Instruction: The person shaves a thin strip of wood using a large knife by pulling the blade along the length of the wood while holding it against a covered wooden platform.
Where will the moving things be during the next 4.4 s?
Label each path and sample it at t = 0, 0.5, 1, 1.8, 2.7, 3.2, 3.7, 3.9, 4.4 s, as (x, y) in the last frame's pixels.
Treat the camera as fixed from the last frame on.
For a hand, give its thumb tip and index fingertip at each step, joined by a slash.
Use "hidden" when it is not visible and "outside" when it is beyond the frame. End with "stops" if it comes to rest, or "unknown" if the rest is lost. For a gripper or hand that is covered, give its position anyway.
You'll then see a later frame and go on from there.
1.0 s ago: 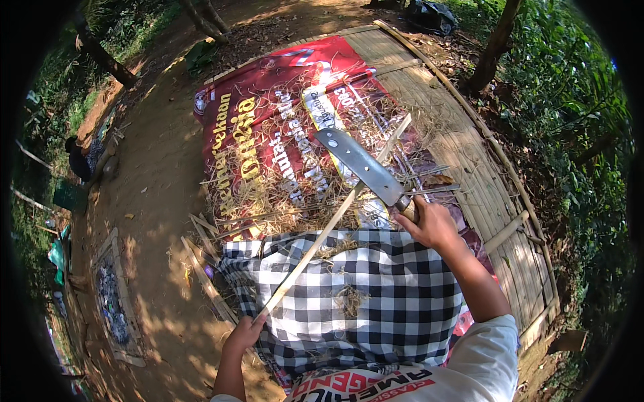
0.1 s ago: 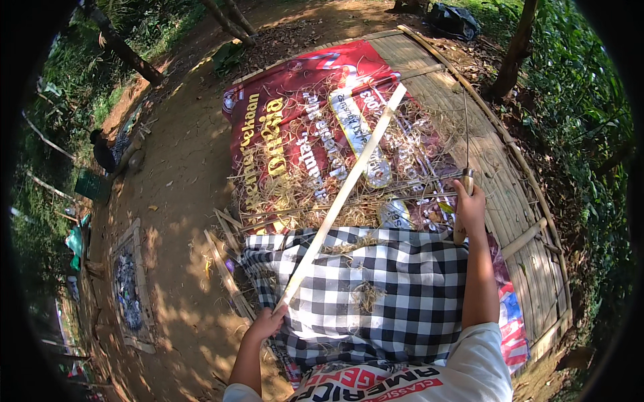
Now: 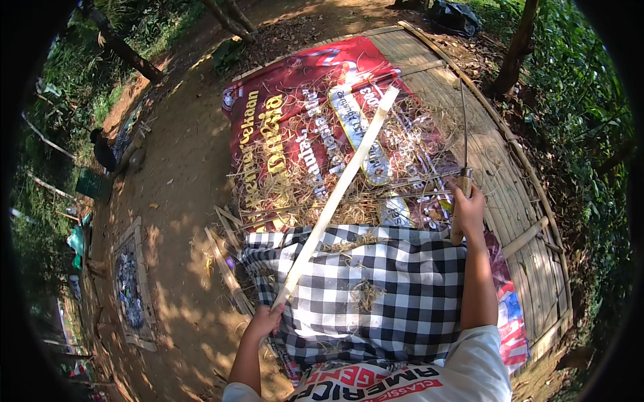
large knife with wooden handle: (466, 154) (428, 163) (339, 228) (348, 223) (381, 186) (403, 157) (464, 137) (497, 149) (367, 212)
long thin bamboo strip: (335, 199) (346, 214) (343, 219) (352, 220) (354, 228) (362, 226) (366, 235) (361, 213) (348, 229)
left hand: (283, 304)/(277, 319) (290, 304)/(281, 313) (295, 309)/(291, 317) (295, 310)/(297, 314) (298, 311)/(294, 322) (302, 311)/(297, 317) (298, 308)/(292, 320) (300, 309)/(296, 316) (296, 306)/(288, 321)
right hand: (453, 185)/(454, 191) (423, 204)/(427, 203) (376, 259)/(394, 241) (384, 248)/(403, 229) (422, 210)/(433, 190) (432, 198)/(450, 186) (477, 175)/(493, 175) (503, 179)/(506, 187) (396, 275)/(412, 258)

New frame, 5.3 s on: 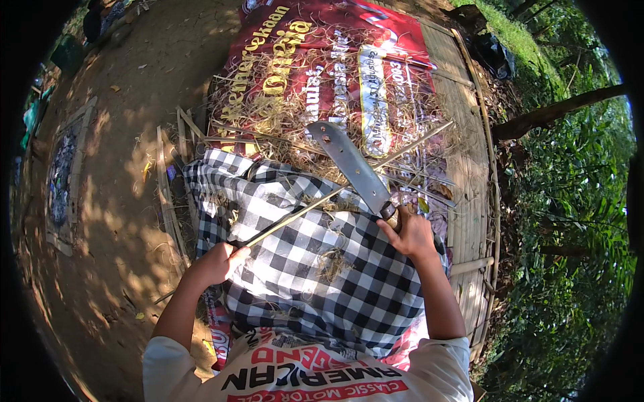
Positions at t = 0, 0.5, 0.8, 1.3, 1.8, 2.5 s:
large knife with wooden handle: (359, 174) (377, 158) (341, 175) (336, 175) (352, 168) (406, 146)
right hand: (379, 223)/(399, 219) (396, 203)/(414, 200) (364, 226)/(383, 217) (367, 219)/(387, 214) (381, 210)/(399, 200) (411, 189)/(424, 192)

